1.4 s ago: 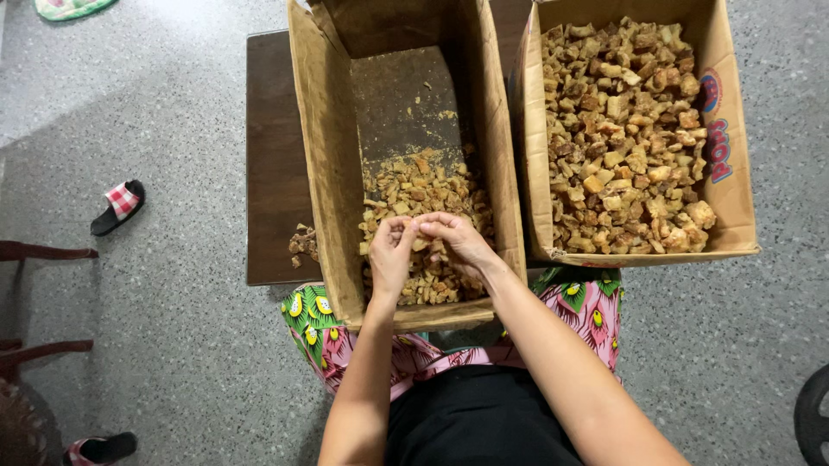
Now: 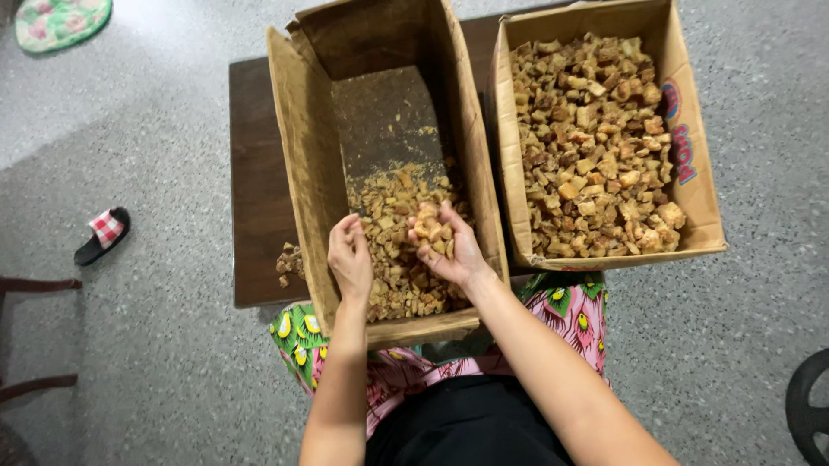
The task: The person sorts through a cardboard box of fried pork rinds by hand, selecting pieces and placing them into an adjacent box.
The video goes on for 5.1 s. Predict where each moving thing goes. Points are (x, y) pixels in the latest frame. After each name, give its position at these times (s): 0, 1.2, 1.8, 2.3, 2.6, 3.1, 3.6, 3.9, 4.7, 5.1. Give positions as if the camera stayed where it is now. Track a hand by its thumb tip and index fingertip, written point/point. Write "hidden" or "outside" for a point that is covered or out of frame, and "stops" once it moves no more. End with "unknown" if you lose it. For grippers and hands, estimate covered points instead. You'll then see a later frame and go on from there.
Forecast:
left hand: (360, 225)/(358, 215) (436, 251)/(416, 199) (392, 237)/(394, 231) (393, 234)/(384, 207) (360, 237)/(362, 223) (359, 236)/(371, 224) (396, 212)/(420, 200) (394, 213)/(418, 202) (394, 226)/(393, 221) (349, 226)/(364, 217)
right hand: (447, 199)/(423, 205) (447, 204)/(445, 195) (448, 202)/(443, 200) (438, 196)/(404, 208) (435, 198)/(409, 206) (448, 197)/(425, 206) (441, 195)/(404, 213) (442, 195)/(404, 205) (440, 196)/(400, 204) (431, 207)/(408, 194)

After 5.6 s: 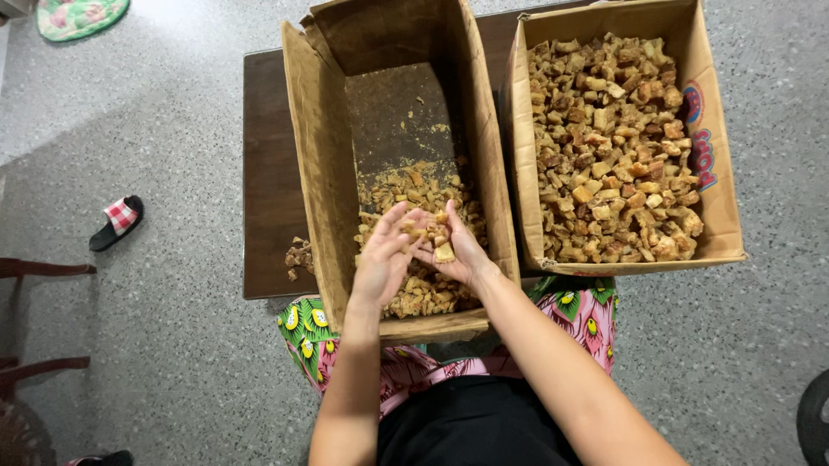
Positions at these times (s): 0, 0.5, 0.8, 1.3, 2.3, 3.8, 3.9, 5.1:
handful of fried pork rinds: (434, 237) (438, 234) (438, 232) (467, 220) (442, 226) (447, 228) (445, 229) hidden
left hand: (408, 236)/(407, 202) (414, 228)/(399, 184) (367, 221)/(359, 200) (446, 269)/(444, 249) (421, 211)/(420, 201) (428, 229)/(422, 202) (414, 225)/(417, 209) (375, 252)/(372, 231)
right hand: (450, 200)/(413, 214) (456, 200)/(414, 205) (460, 198)/(422, 200) (494, 195)/(463, 190) (464, 198)/(431, 196) (464, 197)/(432, 195) (463, 199)/(434, 196) (602, 107)/(623, 85)

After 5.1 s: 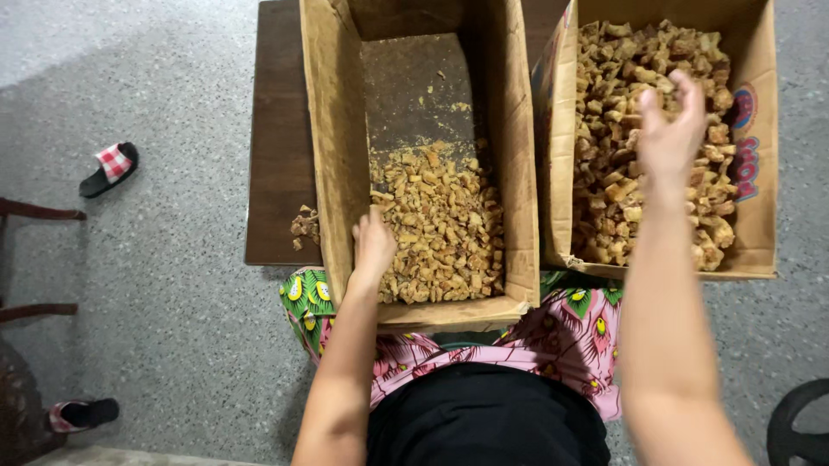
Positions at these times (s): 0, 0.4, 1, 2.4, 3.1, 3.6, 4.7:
left hand: (381, 228)/(380, 206) (433, 262)/(387, 235) (441, 267)/(399, 234) (399, 206)/(429, 198) (440, 220)/(442, 201) (402, 205)/(415, 194) (426, 216)/(419, 204)
right hand: (643, 97)/(669, 74) (452, 198)/(449, 188) (461, 195)/(459, 187) (454, 197)/(438, 204) (461, 192)/(438, 209) (468, 185)/(425, 200) (443, 209)/(426, 217)

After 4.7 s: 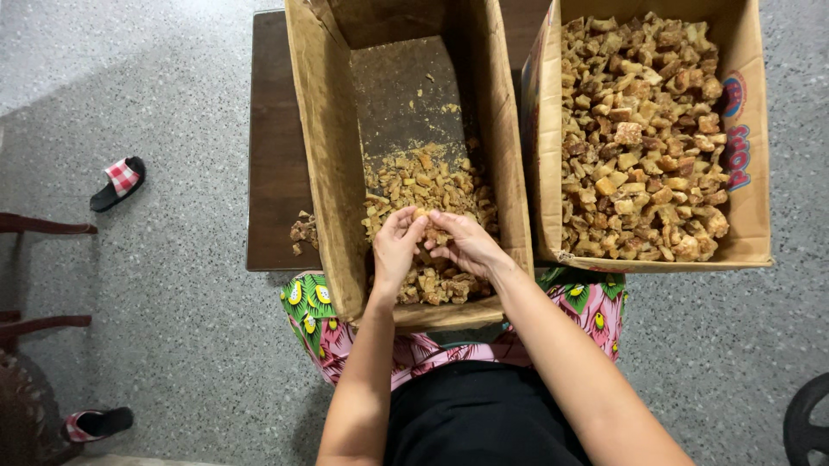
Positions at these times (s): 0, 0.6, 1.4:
handful of fried pork rinds: (433, 233) (429, 240) (446, 213)
left hand: (421, 220)/(414, 208) (415, 218)/(414, 212) (450, 235)/(450, 207)
right hand: (437, 213)/(421, 222) (425, 229)/(418, 226) (462, 183)/(438, 193)

